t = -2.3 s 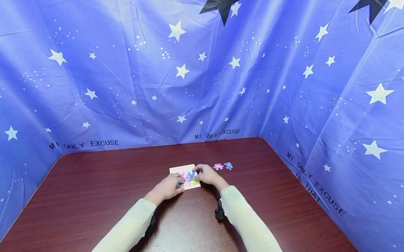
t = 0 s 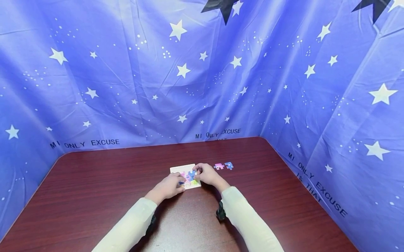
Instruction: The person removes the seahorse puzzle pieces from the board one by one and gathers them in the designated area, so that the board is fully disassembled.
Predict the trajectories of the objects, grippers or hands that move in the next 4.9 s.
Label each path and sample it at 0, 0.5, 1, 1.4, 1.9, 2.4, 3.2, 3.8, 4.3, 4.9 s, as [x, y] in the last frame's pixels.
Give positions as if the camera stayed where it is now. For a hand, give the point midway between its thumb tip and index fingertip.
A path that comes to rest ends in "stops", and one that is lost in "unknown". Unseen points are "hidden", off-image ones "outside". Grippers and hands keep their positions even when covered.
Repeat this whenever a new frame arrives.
blue puzzle piece with pink tab: [192, 175] [192, 174] [191, 174] [192, 174] [194, 172] [200, 172] [209, 172] [215, 172] [221, 174] [225, 175]
right hand: [196, 175] [196, 175] [196, 175] [196, 175] [199, 173] [204, 173] [213, 172] [220, 172] [225, 174] [231, 175]

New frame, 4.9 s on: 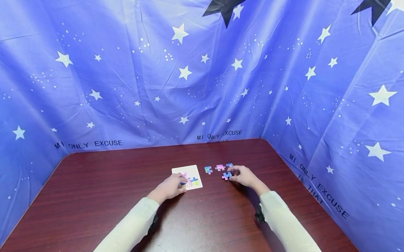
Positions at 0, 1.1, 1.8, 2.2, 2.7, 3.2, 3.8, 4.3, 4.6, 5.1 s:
left hand: [189, 188] [189, 188] [189, 188] [189, 188] [189, 188] [189, 187] [189, 187] [187, 188] [184, 187] [181, 184]
right hand: [232, 176] [239, 176] [239, 176] [239, 176] [239, 176] [239, 176] [236, 173] [223, 173] [216, 174] [204, 175]

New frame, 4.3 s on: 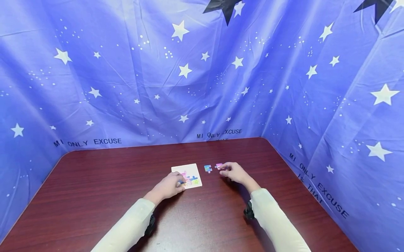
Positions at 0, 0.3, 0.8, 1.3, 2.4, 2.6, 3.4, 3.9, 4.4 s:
right hand: [223, 172] [215, 172] [204, 174] [197, 176] [193, 181] stops

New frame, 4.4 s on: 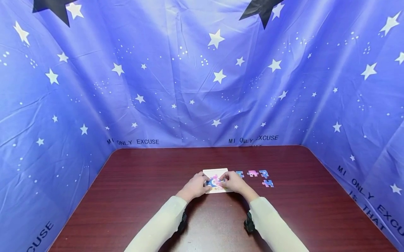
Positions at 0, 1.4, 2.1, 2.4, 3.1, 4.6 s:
pink puzzle piece: [216, 181] [217, 180] [219, 179] [221, 177] [229, 176] [249, 180]
right hand: [223, 184] [223, 182] [225, 180] [227, 179] [235, 178] [257, 183]

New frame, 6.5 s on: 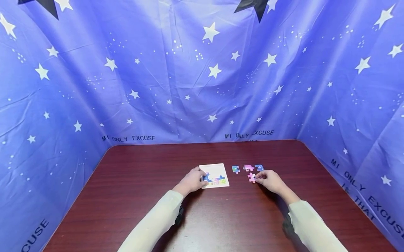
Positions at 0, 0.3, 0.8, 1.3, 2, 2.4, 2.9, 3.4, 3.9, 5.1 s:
right hand: [259, 181] [259, 181] [259, 181] [259, 181] [259, 181] [259, 180] [259, 179] [254, 176] [242, 175] [219, 176]

